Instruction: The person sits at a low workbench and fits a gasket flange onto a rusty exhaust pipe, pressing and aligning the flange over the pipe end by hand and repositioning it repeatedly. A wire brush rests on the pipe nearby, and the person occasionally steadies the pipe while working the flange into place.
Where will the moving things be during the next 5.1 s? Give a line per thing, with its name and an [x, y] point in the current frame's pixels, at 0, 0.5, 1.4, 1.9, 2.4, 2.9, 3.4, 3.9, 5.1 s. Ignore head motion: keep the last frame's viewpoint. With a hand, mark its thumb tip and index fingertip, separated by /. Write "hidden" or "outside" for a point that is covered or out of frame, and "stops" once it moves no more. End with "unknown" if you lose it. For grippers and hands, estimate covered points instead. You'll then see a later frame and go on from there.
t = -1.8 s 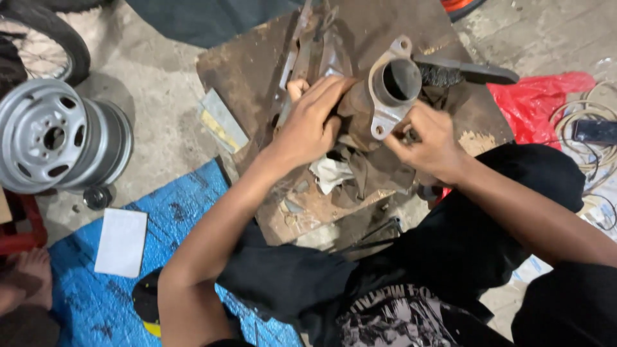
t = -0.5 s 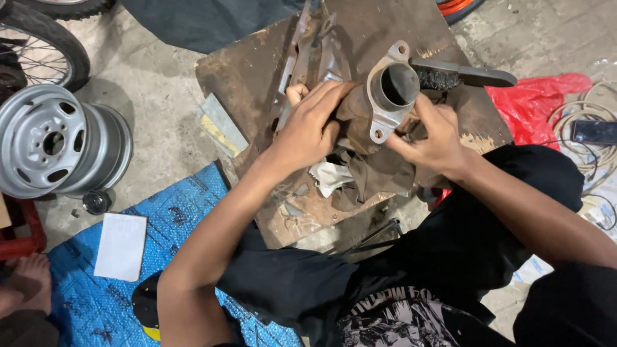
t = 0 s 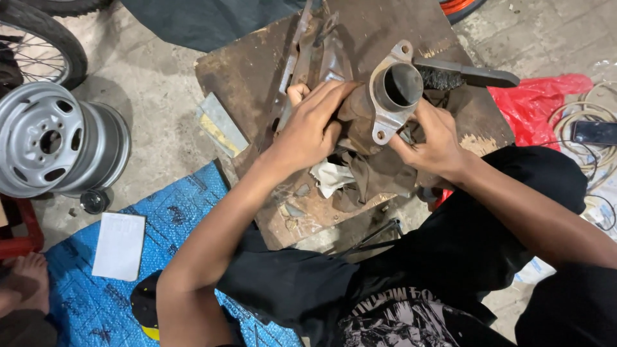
right hand: [382, 129]/[393, 101] [380, 130]/[392, 100] [380, 130]/[397, 106] [382, 127]/[403, 115] [385, 128]/[399, 122] [377, 142]/[398, 110] [368, 136]/[394, 114] [360, 121]/[392, 97] [366, 143]/[394, 113]

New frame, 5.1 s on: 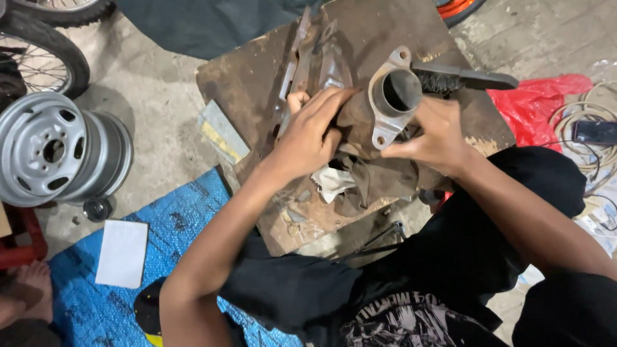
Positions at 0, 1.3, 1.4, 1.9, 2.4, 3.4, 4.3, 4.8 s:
left hand: [329, 125]/[359, 90] [331, 127]/[359, 88] [324, 132]/[354, 91] [328, 126]/[357, 89] [327, 124]/[356, 87] [326, 121]/[355, 89] [323, 124]/[355, 98] [377, 167]/[373, 87]
right hand: [367, 146]/[395, 116] [373, 148]/[405, 85] [381, 141]/[422, 62] [375, 146]/[413, 68] [370, 138]/[390, 106] [384, 130]/[395, 113] [384, 142]/[396, 120] [379, 136]/[393, 121]

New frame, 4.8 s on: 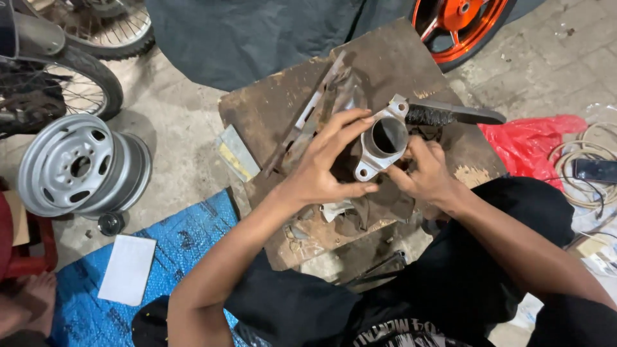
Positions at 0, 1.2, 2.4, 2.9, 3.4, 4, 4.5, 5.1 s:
rusty exhaust manifold with flanged pipe: [349, 141] [349, 142] [359, 128] [355, 130] [353, 130] [345, 130] stops
left hand: [379, 189]/[375, 119] [359, 152]/[361, 121] [349, 145]/[352, 120] [349, 148]/[318, 98] [343, 148]/[316, 97] [331, 144]/[314, 93] [331, 147]/[310, 94] [330, 148]/[309, 98]
right hand: [382, 163]/[395, 150] [381, 166]/[394, 143] [400, 153]/[406, 153] [391, 151]/[399, 153] [392, 154]/[402, 159] [391, 151]/[392, 149] [393, 147]/[410, 149] [390, 150]/[402, 136]

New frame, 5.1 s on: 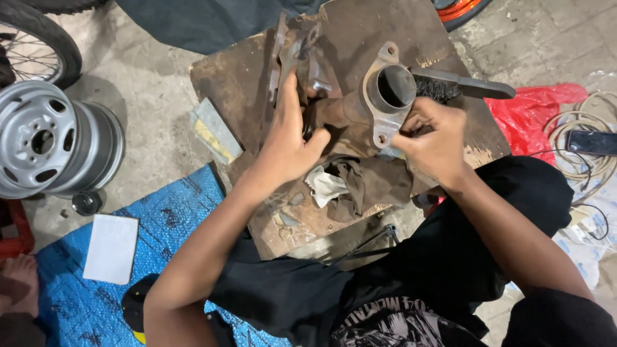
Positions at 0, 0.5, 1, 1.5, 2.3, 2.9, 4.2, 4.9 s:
right hand: [385, 132]/[398, 116] [387, 126]/[405, 106] [385, 123]/[413, 129] [372, 126]/[402, 133] [373, 134]/[401, 143] [376, 130]/[403, 144] [386, 121]/[411, 113] [384, 128]/[409, 126]

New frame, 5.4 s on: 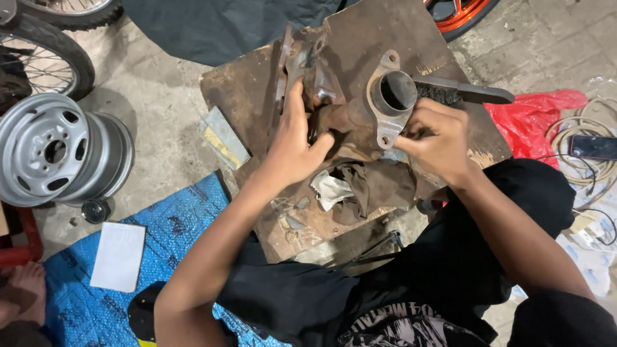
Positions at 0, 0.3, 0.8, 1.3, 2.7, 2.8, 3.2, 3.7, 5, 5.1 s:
right hand: [383, 132]/[411, 135] [383, 135]/[411, 135] [376, 139]/[402, 138] [382, 134]/[408, 135] [379, 137]/[405, 145] [374, 138]/[403, 147] [380, 135]/[398, 130] [380, 135]/[400, 135] [402, 123]/[408, 125] [411, 128]/[414, 131]

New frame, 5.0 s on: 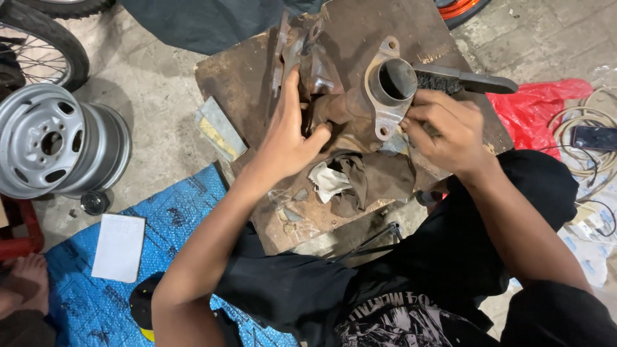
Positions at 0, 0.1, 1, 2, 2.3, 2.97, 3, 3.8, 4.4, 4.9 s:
small folded piece of gray sandpaper: [395, 144] [397, 143] [387, 150] [394, 153] [402, 154] [393, 152] [393, 151] [382, 148] [389, 148] [382, 151]
left hand: [325, 127]/[300, 66] [330, 128]/[300, 66] [403, 161]/[396, 145] [389, 142]/[387, 133] [385, 150]/[388, 146] [406, 148]/[403, 144] [407, 148]/[403, 143] [367, 143]/[363, 141] [377, 131]/[362, 139] [352, 141]/[341, 103]
right hand: [400, 113]/[407, 115] [410, 117]/[413, 120] [396, 164]/[399, 163] [388, 161]/[395, 163] [385, 162]/[399, 163] [387, 178]/[400, 171] [387, 177]/[399, 169] [382, 167]/[390, 160] [398, 161]/[408, 157] [394, 147]/[399, 145]

